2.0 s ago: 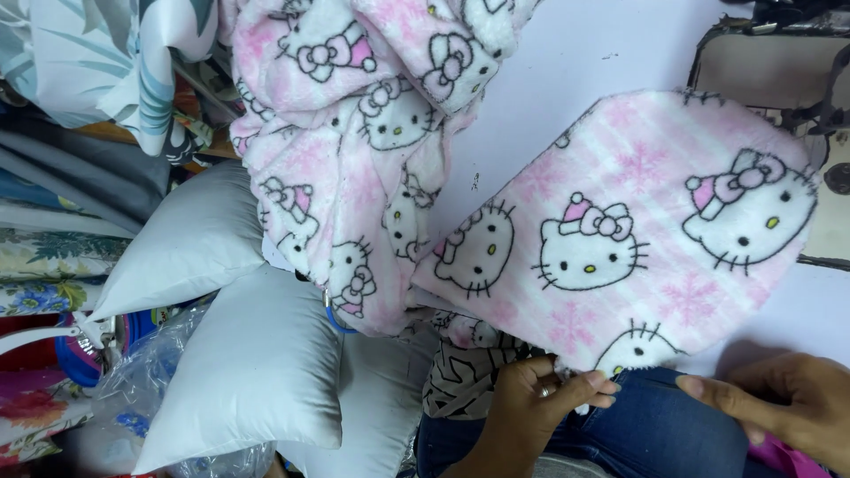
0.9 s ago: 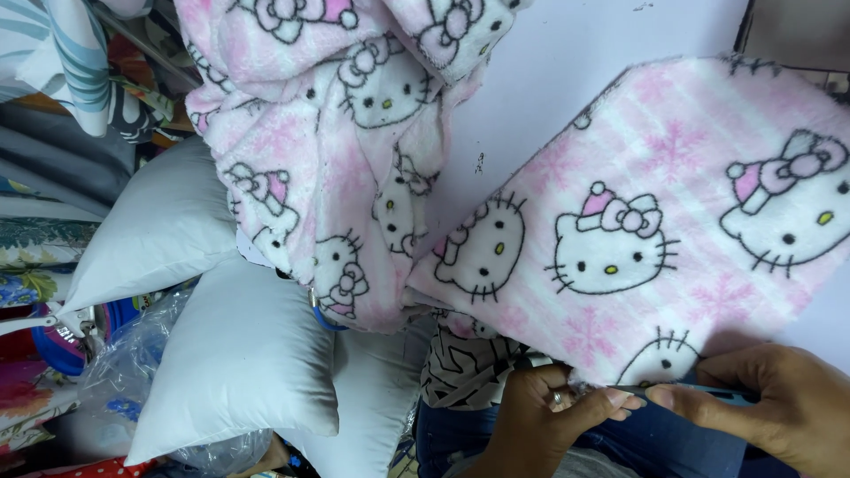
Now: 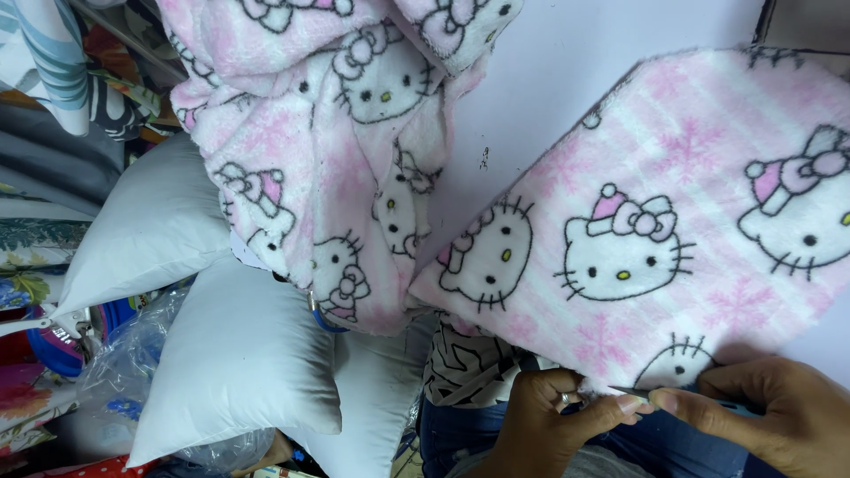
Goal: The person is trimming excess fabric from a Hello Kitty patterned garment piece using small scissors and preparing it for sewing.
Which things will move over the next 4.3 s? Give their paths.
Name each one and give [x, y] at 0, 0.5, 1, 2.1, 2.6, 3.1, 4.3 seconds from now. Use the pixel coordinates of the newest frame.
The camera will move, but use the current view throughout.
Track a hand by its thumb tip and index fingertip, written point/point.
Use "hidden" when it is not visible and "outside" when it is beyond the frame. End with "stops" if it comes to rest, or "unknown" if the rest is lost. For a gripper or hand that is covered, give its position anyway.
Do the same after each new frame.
pink Hello Kitty fleece garment piece: [651, 223] [649, 223] [651, 223] [666, 224] [666, 224] [669, 224] [617, 194]
small blue-handled thread snips: [691, 400] [679, 402] [670, 403] hidden hidden hidden outside
left hand: [638, 402]/[636, 407] [637, 402]/[638, 411] [641, 412]/[600, 434] unknown
right hand: [659, 393]/[741, 435] [646, 399]/[722, 440] [644, 403]/[650, 430] unknown

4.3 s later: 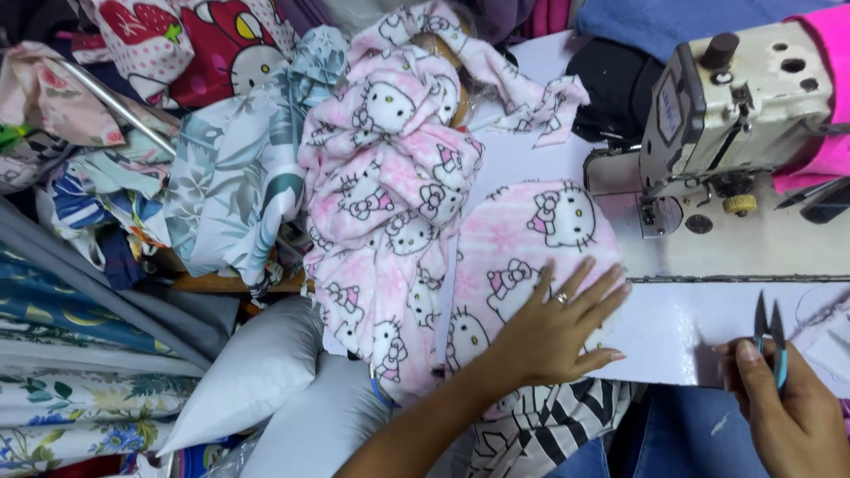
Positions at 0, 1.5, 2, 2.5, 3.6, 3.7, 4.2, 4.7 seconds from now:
pink Hello Kitty fleece garment piece: [531, 279] [554, 312] [558, 295] [547, 284] [580, 301] stops
small blue-handled thread snips: [769, 340] [740, 343] hidden hidden [736, 295] [715, 320] [669, 317] [665, 315]
left hand: [612, 336]/[618, 269] [629, 311]/[660, 286] [620, 314]/[648, 295] [580, 260]/[578, 206] [605, 264]/[590, 248] [605, 264]/[596, 246] [608, 261]/[658, 204] [610, 258]/[663, 210]
right hand: [745, 342]/[720, 357] [749, 363]/[717, 367] unknown

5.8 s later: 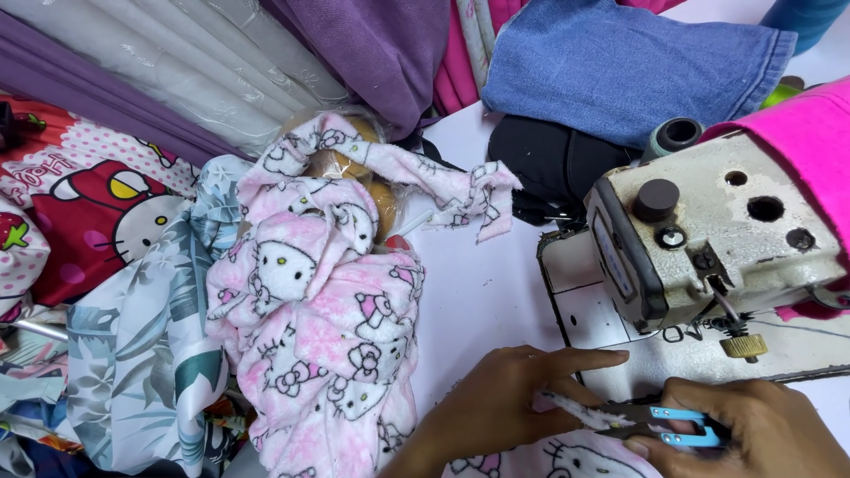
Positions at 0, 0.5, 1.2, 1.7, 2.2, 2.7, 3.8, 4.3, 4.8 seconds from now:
pink Hello Kitty fleece garment piece: [571, 457] [570, 459] [580, 454] [567, 460] [572, 456] [572, 439] [570, 453] [562, 454] [552, 456]
small blue-handled thread snips: [664, 425] [670, 427] [688, 415] [662, 419] [670, 415] [686, 388] [676, 411] [662, 409] [661, 403]
left hand: [576, 419]/[625, 353] [594, 422]/[624, 354] [593, 421]/[618, 353] [595, 423]/[622, 356] [598, 426]/[622, 355] [539, 404]/[544, 386] [535, 420]/[544, 417] stops
right hand: [630, 441]/[685, 444] [641, 446]/[703, 444] [658, 428]/[715, 444] [637, 436]/[698, 435] [642, 420]/[699, 438] [657, 405]/[690, 411] [654, 422]/[706, 429] [638, 429]/[640, 414] [640, 423]/[629, 398]

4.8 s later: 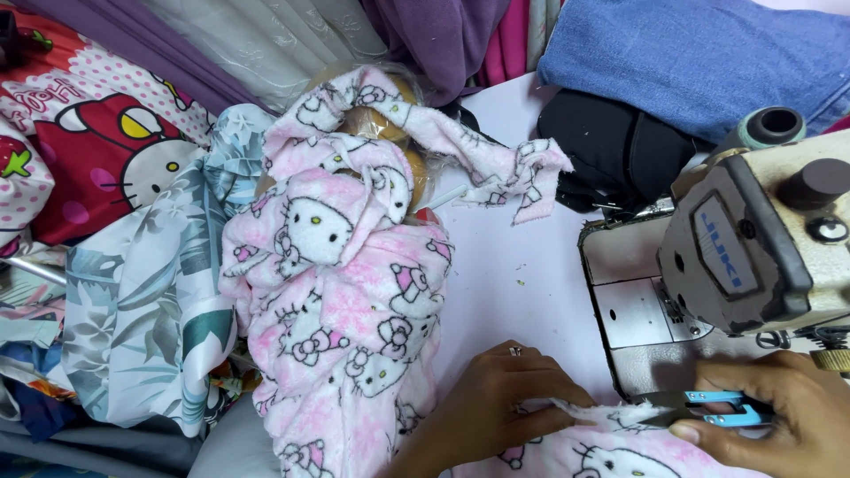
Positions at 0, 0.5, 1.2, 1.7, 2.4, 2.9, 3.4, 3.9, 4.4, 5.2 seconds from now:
pink Hello Kitty fleece garment piece: [598, 453] [596, 453] [592, 456] [590, 454] [592, 436] [589, 436] [591, 433] [589, 437] [602, 431] [579, 420]
small blue-handled thread snips: [699, 408] [684, 410] [670, 411] [673, 409] [661, 406] [653, 405] [661, 403] [647, 404] [673, 394] [662, 363]
left hand: [580, 414]/[586, 407] [581, 413]/[588, 409] [582, 419]/[589, 409] [584, 419]/[589, 411] [579, 413]/[588, 402] [578, 413]/[581, 398] [579, 412]/[585, 400] [578, 413]/[585, 399] [584, 416]/[578, 391] [565, 392]/[561, 315]
right hand: [674, 425]/[661, 399] [656, 430]/[691, 423] [643, 432]/[716, 422] [645, 424]/[699, 418] [634, 418]/[691, 418] [624, 417]/[691, 415] [632, 413]/[690, 409] [620, 415]/[676, 403] [642, 403]/[691, 421] [634, 373]/[671, 356]

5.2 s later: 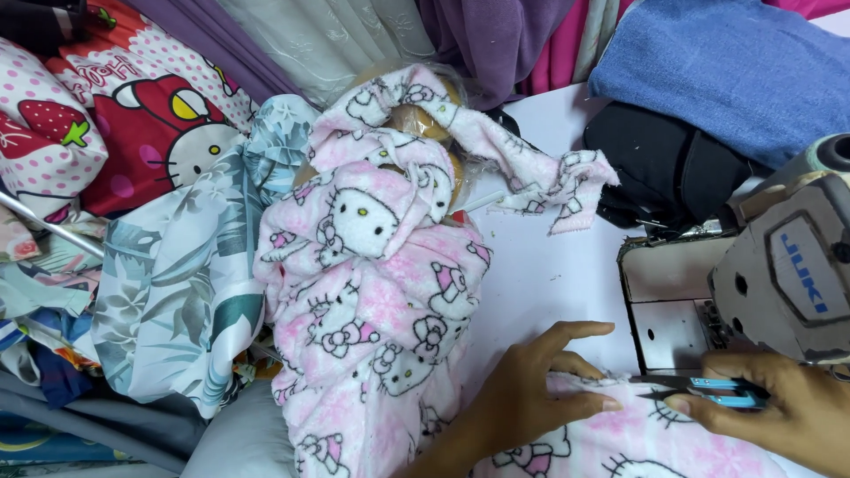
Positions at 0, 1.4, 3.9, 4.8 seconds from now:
pink Hello Kitty fleece garment piece: [624, 441] [613, 443] [629, 413] [617, 425]
small blue-handled thread snips: [701, 390] [681, 404] [742, 445] hidden
right hand: [671, 398]/[710, 384] [653, 414]/[720, 416] [700, 443]/[695, 422] [654, 460]/[652, 402]

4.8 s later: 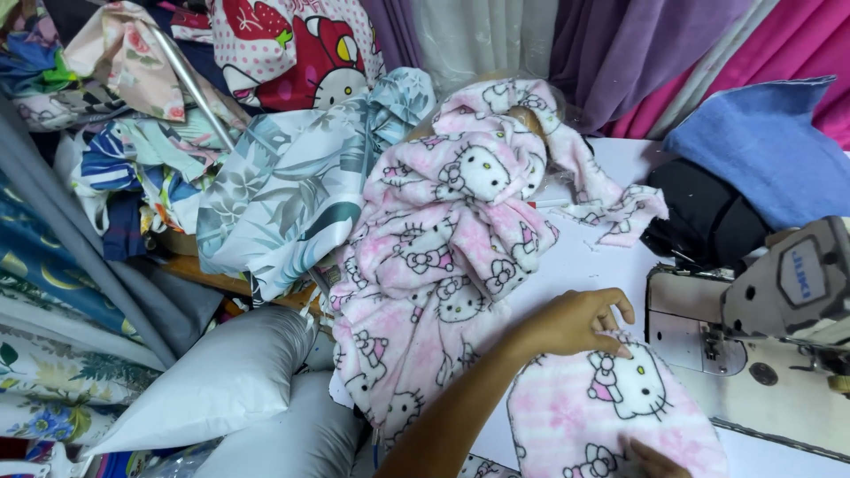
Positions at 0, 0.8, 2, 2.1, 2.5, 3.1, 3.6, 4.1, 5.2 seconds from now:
pink Hello Kitty fleece garment piece: [604, 418] [605, 407] [618, 399] [617, 400] [622, 404] [616, 405] [620, 405] [618, 404] [619, 397]
small blue-handled thread snips: hidden [694, 373] [695, 404] [696, 405] [708, 407] [692, 404] [706, 403] [694, 402] [716, 373]
left hand: [624, 355]/[626, 328] [634, 362]/[641, 338] [639, 375]/[667, 356] [639, 376]/[668, 356] [642, 377]/[663, 362] [637, 380]/[667, 352] [638, 376]/[670, 351] [636, 376]/[669, 351] [624, 372]/[640, 326]
right hand: [615, 472]/[625, 428] [659, 371]/[675, 371] [668, 406]/[697, 401] [670, 408]/[698, 402] [687, 407]/[708, 412] [666, 407]/[699, 399] [679, 409]/[713, 407] [670, 406]/[692, 398] [665, 385]/[684, 376]

